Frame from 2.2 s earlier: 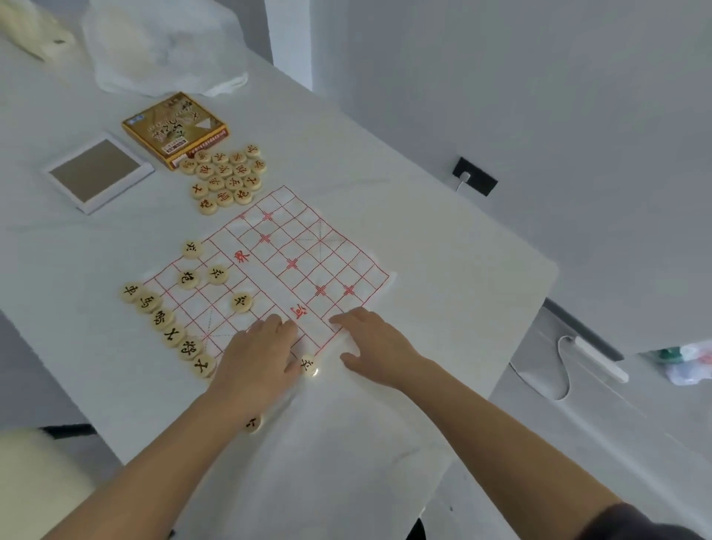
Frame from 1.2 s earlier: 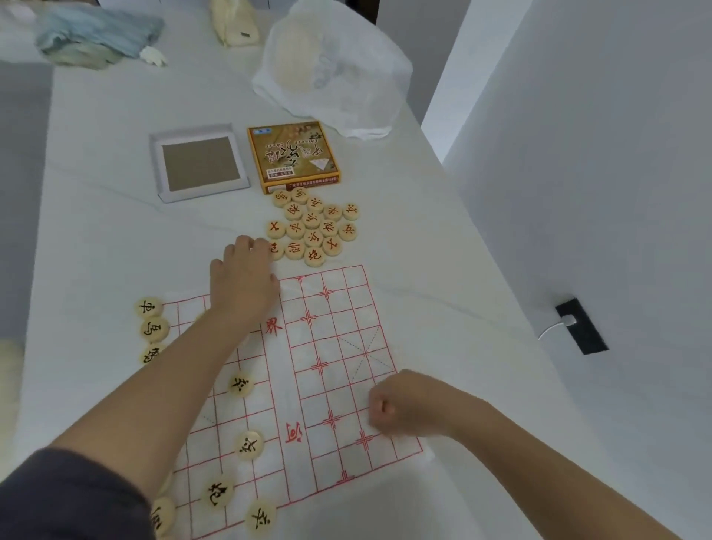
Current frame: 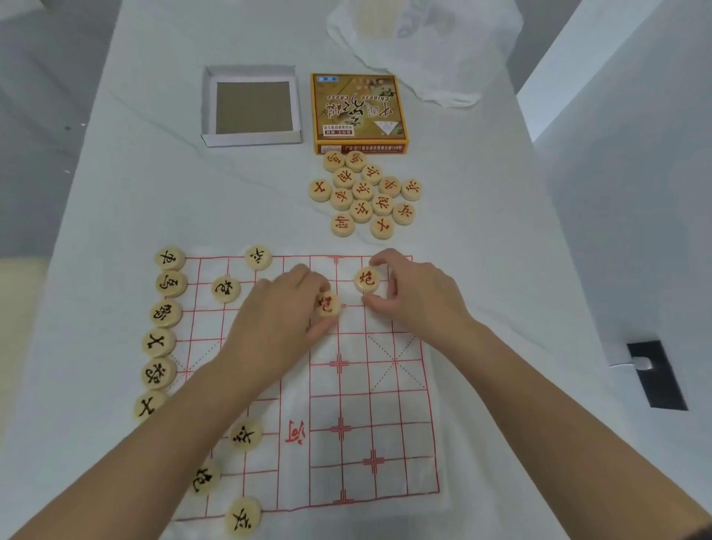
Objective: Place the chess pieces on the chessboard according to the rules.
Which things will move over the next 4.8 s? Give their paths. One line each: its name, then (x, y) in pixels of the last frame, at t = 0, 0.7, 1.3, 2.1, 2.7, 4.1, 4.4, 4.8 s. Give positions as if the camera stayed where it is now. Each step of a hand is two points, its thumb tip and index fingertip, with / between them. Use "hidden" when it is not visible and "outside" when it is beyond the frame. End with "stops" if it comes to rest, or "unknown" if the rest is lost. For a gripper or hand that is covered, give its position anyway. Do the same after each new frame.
red cannon piece: (327, 303) (374, 466) stops
red general piece: (343, 225) (343, 225) (343, 225) (339, 228) (419, 366) stops
red soldier piece: (404, 213) (404, 213) (404, 213) (409, 218) (444, 271) (336, 254) stops
red advisor piece: (382, 227) (382, 227) (382, 227) (382, 227) (382, 227) (383, 227) (392, 235) (416, 298)
red advisor piece: (320, 190) (320, 190) (320, 190) (320, 190) (320, 190) (320, 190) (321, 190) (346, 269)
left hand: (338, 314)/(326, 289) (396, 488)/(388, 442) (340, 262)/(337, 249) (345, 230)/(330, 215) (430, 379)/(421, 357) (321, 208)/(302, 175) (325, 191)/(315, 180) (359, 278)/(343, 261)
right hand: (363, 289)/(370, 261) (411, 367)/(402, 349) (409, 253)/(415, 217) (401, 224)/(413, 210) (436, 280)/(447, 268) (376, 230)/(391, 216) (385, 235)/(397, 225) (408, 304)/(420, 289)

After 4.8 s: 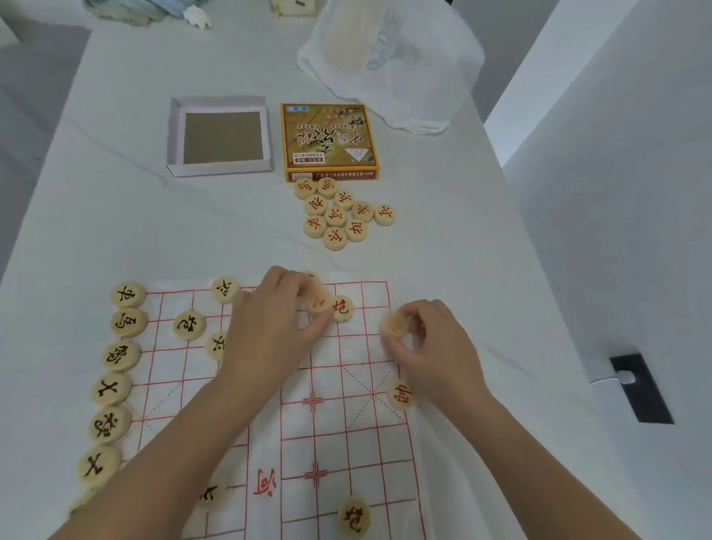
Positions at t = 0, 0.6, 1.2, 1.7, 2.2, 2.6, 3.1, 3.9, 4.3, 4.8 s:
red advisor piece: (393, 325) (397, 357) stops
red advisor piece: (318, 298) (365, 412) (394, 436) (408, 429) stops
red elephant piece: (356, 229) (356, 229) (356, 229) (356, 229) (356, 229) (356, 229) (359, 239) (398, 308) (405, 323) (396, 328)
red chariot piece: (315, 226) (315, 226) (315, 226) (315, 226) (315, 226) (315, 226) (310, 234) (315, 324) (322, 338) (325, 343)
left hand: (332, 308)/(314, 290) (383, 422)/(371, 397) (409, 449)/(397, 430) (420, 443)/(402, 426) (323, 275)/(321, 266) (309, 238)/(313, 208) (321, 236)/(307, 218) (323, 331)/(315, 314) (332, 344)/(321, 325) (334, 351)/(325, 330)
right hand: (384, 332)/(396, 316) (386, 363)/(400, 350) (438, 373)/(428, 355) (431, 374)/(419, 363) (399, 276)/(394, 254) (359, 243)/(361, 210) (352, 243)/(359, 230) (390, 316)/(400, 300) (398, 333)/(405, 315) (389, 333)/(397, 314)

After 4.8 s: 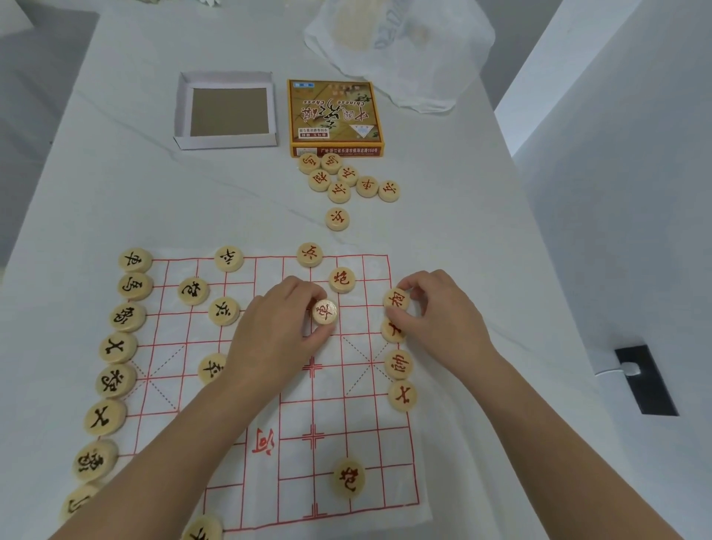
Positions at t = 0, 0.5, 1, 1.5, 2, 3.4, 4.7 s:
red chariot piece: (325, 312) (358, 268) (381, 251) stops
red soldier piece: (337, 219) (337, 219) (336, 218) (336, 218) (309, 254) (309, 314) (309, 314)
red soldier piece: (388, 190) (388, 190) (388, 190) (389, 191) (378, 249) (309, 366) (309, 366)
red soldier piece: (347, 175) (347, 175) (347, 175) (347, 175) (347, 175) (347, 175) (333, 199)
red soldier piece: (338, 191) (338, 191) (338, 191) (338, 191) (338, 191) (338, 191) (346, 217)
red chariot piece: (366, 186) (366, 186) (366, 186) (366, 186) (366, 186) (362, 186) (362, 203)
red horse piece: (309, 163) (309, 163) (309, 163) (309, 163) (309, 163) (307, 159) (296, 219)
red horse piece: (332, 163) (332, 163) (332, 163) (332, 163) (332, 163) (332, 163) (309, 203)
red elephant piece: (319, 179) (319, 179) (319, 179) (319, 179) (319, 179) (319, 180) (324, 223)
left hand: (333, 319)/(325, 299) (366, 275)/(359, 252) (375, 230)/(361, 207) (346, 219)/(331, 201) (319, 264)/(310, 246) (321, 208)/(315, 154) (316, 231)/(317, 189)
right hand: (388, 304)/(397, 286) (418, 296)/(413, 282) (426, 272)/(420, 257) (385, 196)/(391, 179) (370, 259)/(377, 242) (346, 213)/(358, 157) (342, 225)/(347, 193)

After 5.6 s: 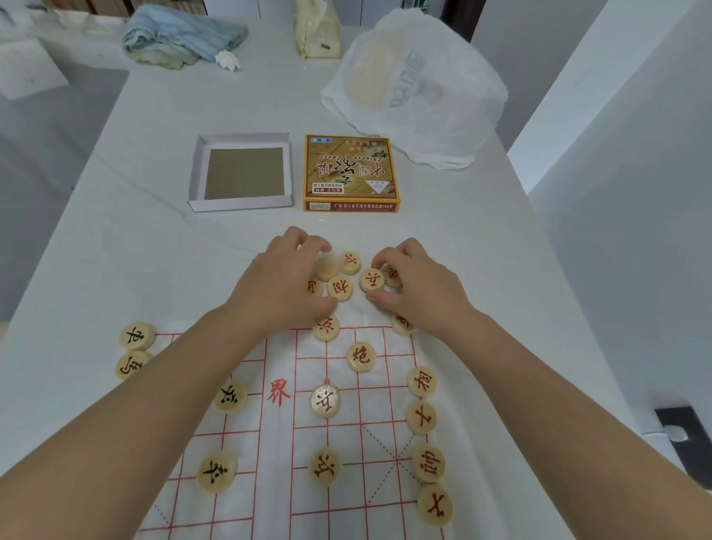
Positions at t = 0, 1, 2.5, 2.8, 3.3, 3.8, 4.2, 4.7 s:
red soldier piece: (349, 263) (309, 456) outside stops
red soldier piece: (372, 281) (380, 448) outside stops
red chariot piece: (393, 276) (393, 276) (393, 276) (404, 272) (402, 295) (454, 485) outside outside
red horse piece: (314, 286) (314, 286) (314, 286) (315, 288) (320, 282) (387, 467) outside outside
left hand: (338, 295)/(331, 243) (317, 484)/(322, 438) (326, 315)/(316, 269) (322, 295)/(324, 248) (331, 292)/(337, 246) (407, 491)/(419, 410) outside/(468, 527) outside/(493, 539)
right hand: (366, 286)/(374, 263) (368, 471)/(377, 428) (407, 290)/(411, 253) (400, 280)/(395, 253) (396, 300)/(395, 270) (439, 505)/(451, 449) outside outside

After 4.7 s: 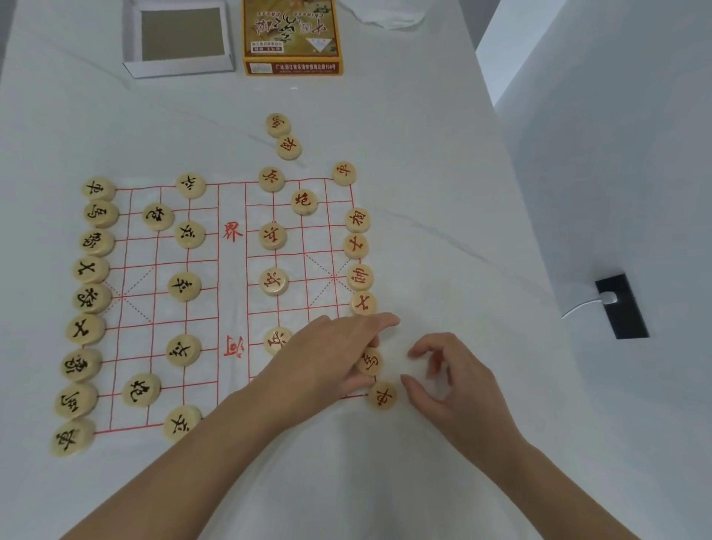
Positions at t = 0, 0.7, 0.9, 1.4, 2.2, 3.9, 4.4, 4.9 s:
red horse piece: (277, 125) (277, 125) (277, 125) (277, 122) (346, 191) (347, 193) (351, 196) (352, 200)
red elephant piece: (288, 147) (288, 147) (289, 146) (308, 135) (382, 300) (367, 333) stops
left hand: (382, 374)/(400, 313) (272, 151)/(270, 130) (268, 133)/(260, 98) (284, 129)/(279, 111) (329, 213)/(339, 184) unknown
right hand: (406, 381)/(414, 356) (313, 155)/(313, 128) (290, 153)/(297, 132) (301, 139)/(309, 114) (376, 316)/(384, 287) (398, 226)/(404, 192) (376, 171)/(379, 139) (371, 131)/(377, 96)

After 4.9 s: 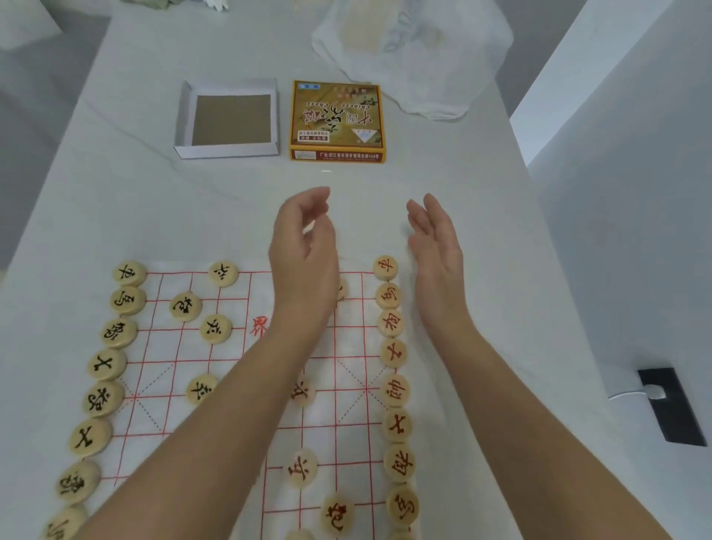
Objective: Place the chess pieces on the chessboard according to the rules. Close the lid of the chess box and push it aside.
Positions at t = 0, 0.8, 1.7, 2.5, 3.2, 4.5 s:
yellow chess box lid: (337, 118) (350, 126) (319, 126) (293, 156) (301, 146) (359, 155)
white chess box tray: (229, 118) (249, 117) (303, 185) (295, 173) hidden (358, 171)
left hand: (318, 218)/(326, 188) (298, 175)/(309, 160) (268, 126)/(268, 142) (241, 167)/(245, 186) (255, 145)/(243, 174) (313, 142)/(308, 154)
right hand: (416, 234)/(424, 198) (395, 140)/(394, 148) (368, 149)/(372, 140) (336, 159)/(336, 155) (345, 149)/(348, 150) (405, 145)/(407, 160)

